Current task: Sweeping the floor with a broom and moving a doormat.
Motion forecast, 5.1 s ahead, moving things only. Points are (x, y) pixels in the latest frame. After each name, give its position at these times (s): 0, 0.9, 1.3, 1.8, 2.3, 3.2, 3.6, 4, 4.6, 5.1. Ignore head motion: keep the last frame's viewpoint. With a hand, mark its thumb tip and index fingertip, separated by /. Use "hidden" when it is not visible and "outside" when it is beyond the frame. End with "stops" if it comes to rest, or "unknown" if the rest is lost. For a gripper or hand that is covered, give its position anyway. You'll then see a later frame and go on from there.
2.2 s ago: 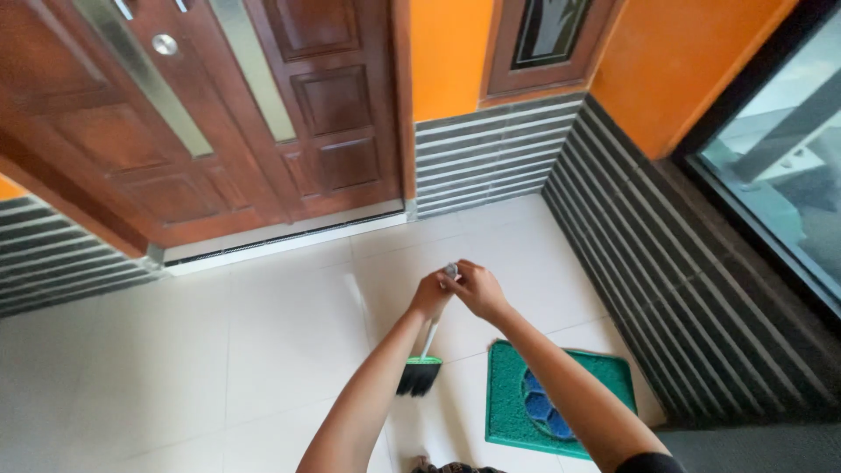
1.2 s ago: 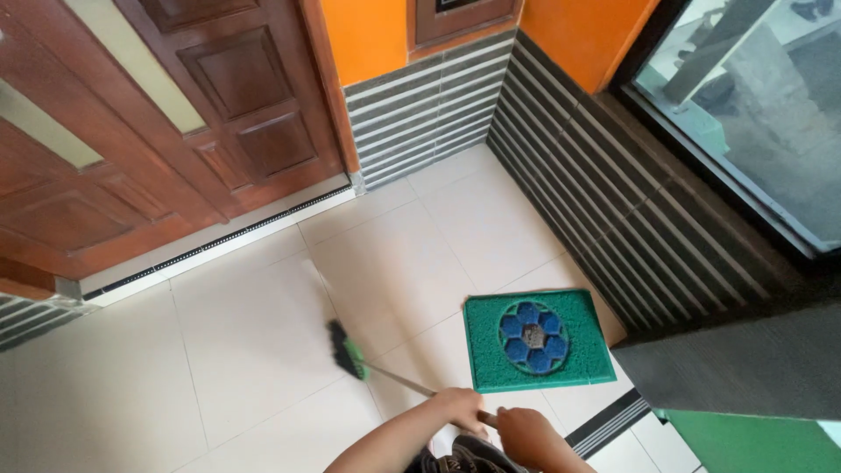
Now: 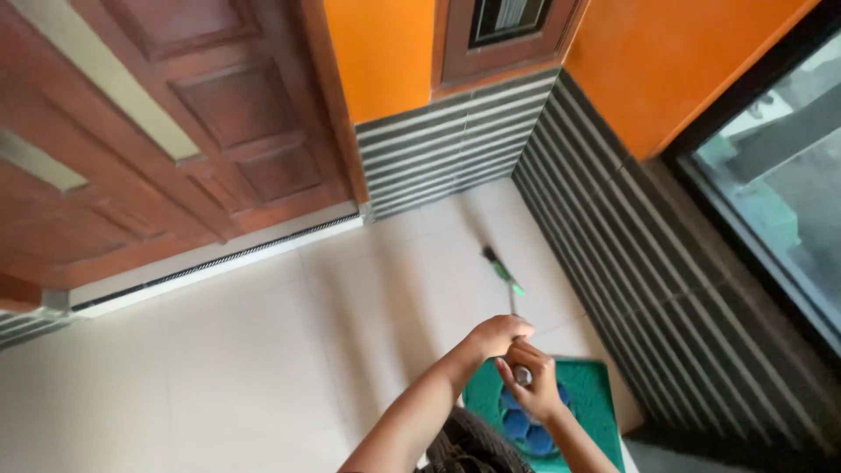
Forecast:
broom with green head and black bristles: (511, 300) (463, 239) (464, 234) (356, 302) (476, 186) (425, 222) (344, 265) (454, 200) (434, 249) (380, 273)
left hand: (525, 343)/(517, 344) (524, 278)/(509, 282) (499, 268)/(498, 267) (411, 279)/(408, 282) (534, 208)/(526, 217) (465, 256)/(464, 257) (404, 276)/(403, 276) (501, 225)/(497, 227) (484, 272)/(477, 274) (451, 269)/(447, 273)
right hand: (498, 359)/(510, 370) (524, 280)/(520, 286) (489, 258)/(495, 261) (424, 244)/(430, 249) (524, 210)/(539, 222) (466, 279)/(472, 264) (426, 284)/(431, 283) (496, 245)/(509, 238) (482, 289)/(492, 273) (464, 270)/(462, 263)

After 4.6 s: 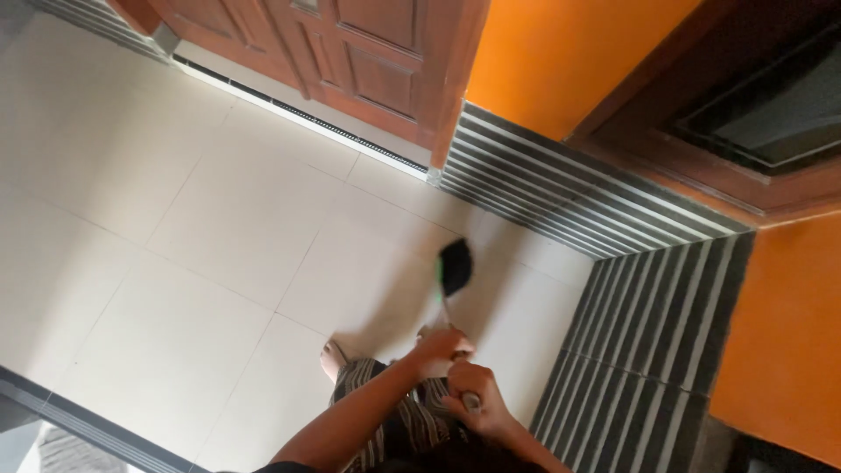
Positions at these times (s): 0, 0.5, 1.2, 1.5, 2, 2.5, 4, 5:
broom with green head and black bristles: (447, 307) (382, 278) (346, 301) (238, 304) (362, 305) (219, 358) (207, 297) (340, 228)
left hand: (466, 366)/(459, 360) (445, 328)/(437, 328) (389, 338)/(395, 336) (317, 329)/(313, 333) (377, 339)/(370, 335) (286, 377)/(278, 371) (264, 297)/(266, 301) (355, 247)/(358, 234)
right hand: (441, 401)/(465, 398) (444, 374)/(449, 369) (363, 365)/(379, 371) (299, 378)/(313, 380) (295, 373)/(310, 377) (214, 433)/(238, 414) (239, 348)/(251, 335) (293, 275)/(298, 257)

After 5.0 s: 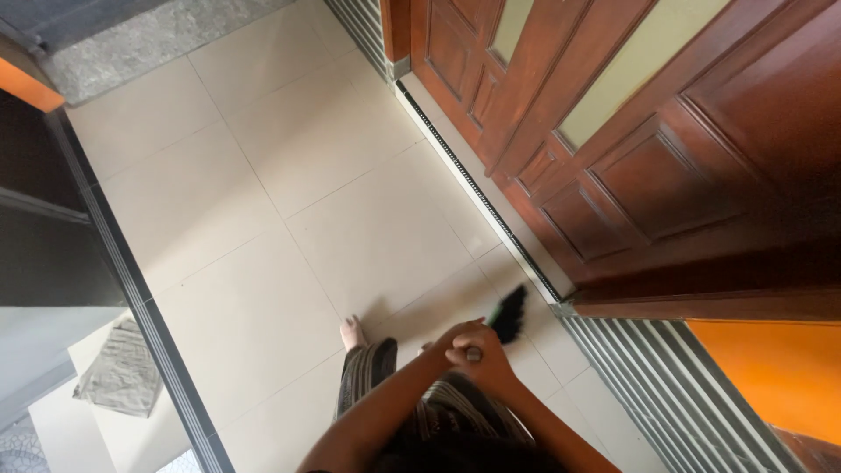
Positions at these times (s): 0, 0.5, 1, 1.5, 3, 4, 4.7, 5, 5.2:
broom with green head and black bristles: (497, 322) (344, 288) (411, 250) (355, 252) (371, 164) (417, 40) (284, 126) (224, 183) (231, 159)
left hand: (491, 339)/(496, 326) (388, 317)/(387, 317) (449, 289)/(433, 290) (399, 291)/(394, 287) (414, 189)/(410, 187) (432, 90)/(424, 93) (324, 148)/(321, 149) (300, 178)/(295, 175) (309, 168)/(305, 164)
right hand: (450, 353)/(462, 340) (388, 352)/(405, 353) (388, 338)/(415, 344) (374, 318)/(399, 303) (409, 166)/(425, 163) (391, 115)/(408, 107) (309, 143)/(324, 136) (298, 135)/(302, 143) (280, 126)/(289, 132)

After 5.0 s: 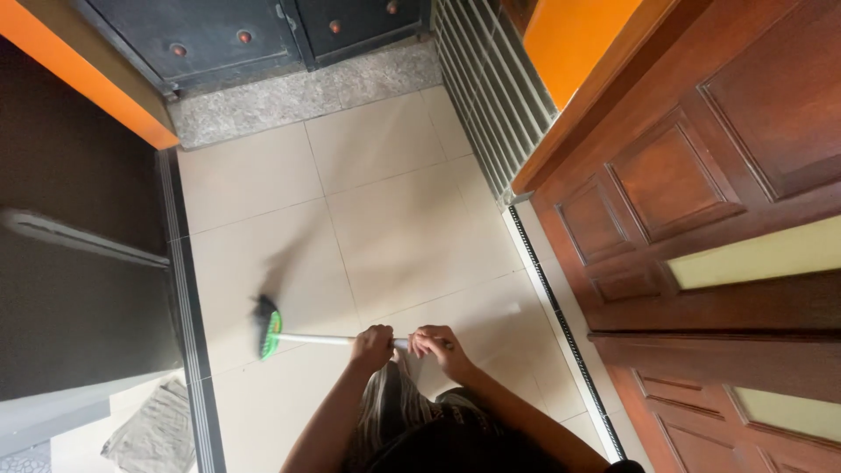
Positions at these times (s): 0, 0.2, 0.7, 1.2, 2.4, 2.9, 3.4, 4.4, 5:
broom with green head and black bristles: (322, 339) (341, 332) (475, 291) (348, 318) (437, 246) (432, 250) (324, 299) (381, 187) (266, 199)
left hand: (393, 342)/(390, 338) (408, 347)/(406, 340) (438, 315)/(454, 304) (389, 337)/(386, 336) (471, 277)/(458, 290) (477, 273)/(470, 274) (390, 303)/(385, 305) (422, 221)/(419, 218) (337, 219)/(329, 220)
right hand: (417, 339)/(418, 350) (408, 357)/(415, 366) (377, 340)/(389, 344) (350, 371)/(367, 368) (424, 334)/(454, 337) (458, 295)/(476, 294) (411, 322)/(409, 324) (422, 190)/(423, 205) (347, 195)/(337, 201)

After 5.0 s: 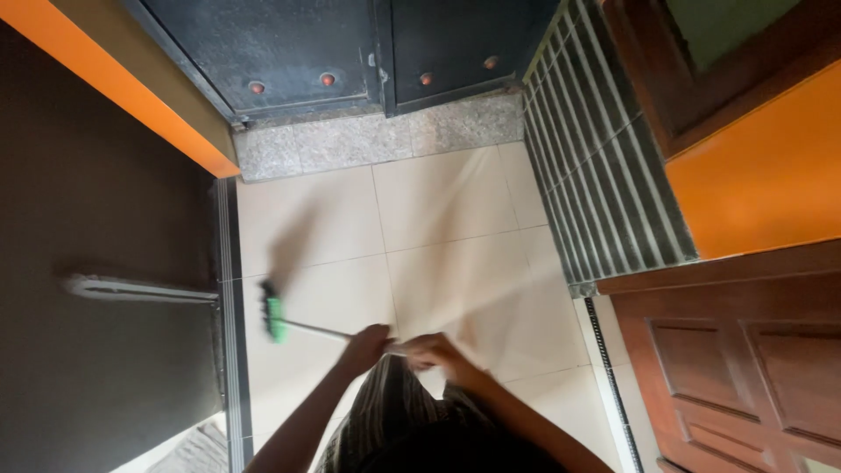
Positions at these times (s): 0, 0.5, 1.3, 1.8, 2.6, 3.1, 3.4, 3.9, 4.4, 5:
broom with green head and black bristles: (319, 330) (488, 279) (269, 299) (453, 227) (482, 152) (352, 173) (397, 72) (519, 22) (446, 68) (299, 139)
left hand: (395, 340)/(386, 339) (483, 330)/(481, 326) (355, 313)/(347, 317) (493, 279)/(491, 271) (496, 190)/(490, 194) (404, 197)/(401, 201) (445, 116)/(449, 112) (524, 66)/(512, 74) (474, 110)/(469, 113) (352, 158)/(350, 159)
right hand: (416, 351)/(403, 356) (428, 345)/(436, 345) (381, 313)/(376, 315) (481, 283)/(514, 286) (466, 190)/(483, 188) (425, 172)/(420, 176) (476, 72)/(483, 76) (479, 54)/(480, 57) (465, 81)/(466, 86) (371, 116)/(377, 130)

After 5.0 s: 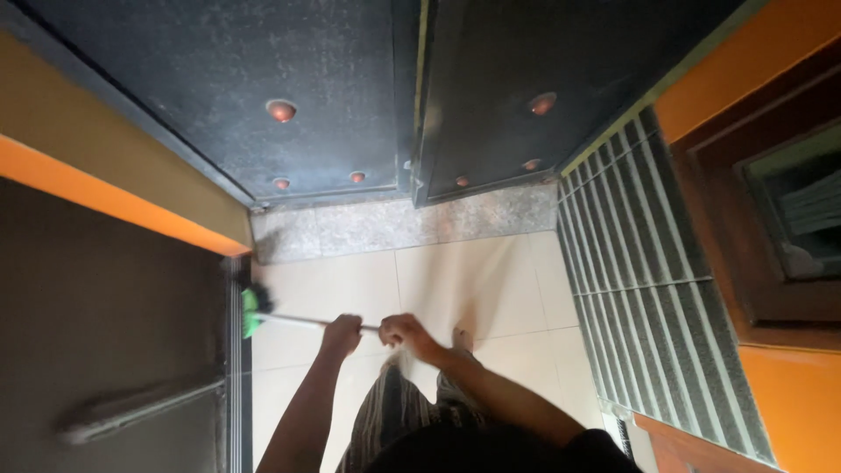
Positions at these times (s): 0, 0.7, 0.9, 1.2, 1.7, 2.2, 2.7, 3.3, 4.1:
broom with green head and black bristles: (300, 321) (547, 302) (532, 310) (476, 298) (338, 314) (463, 336) (526, 344) (373, 315) (524, 407)
left hand: (362, 330)/(360, 328) (548, 352)/(531, 341) (523, 349)/(516, 342) (501, 342)/(488, 344) (396, 336)/(388, 340) (534, 403)/(506, 399) (521, 384)/(519, 379) (419, 337)/(420, 334) (540, 442)/(519, 435)
right hand: (387, 322)/(391, 340) (489, 365)/(500, 373) (472, 356)/(478, 361) (479, 364)/(478, 354) (412, 347)/(420, 364) (542, 445)/(534, 425) (496, 368)/(495, 374) (438, 357)/(438, 374) outside

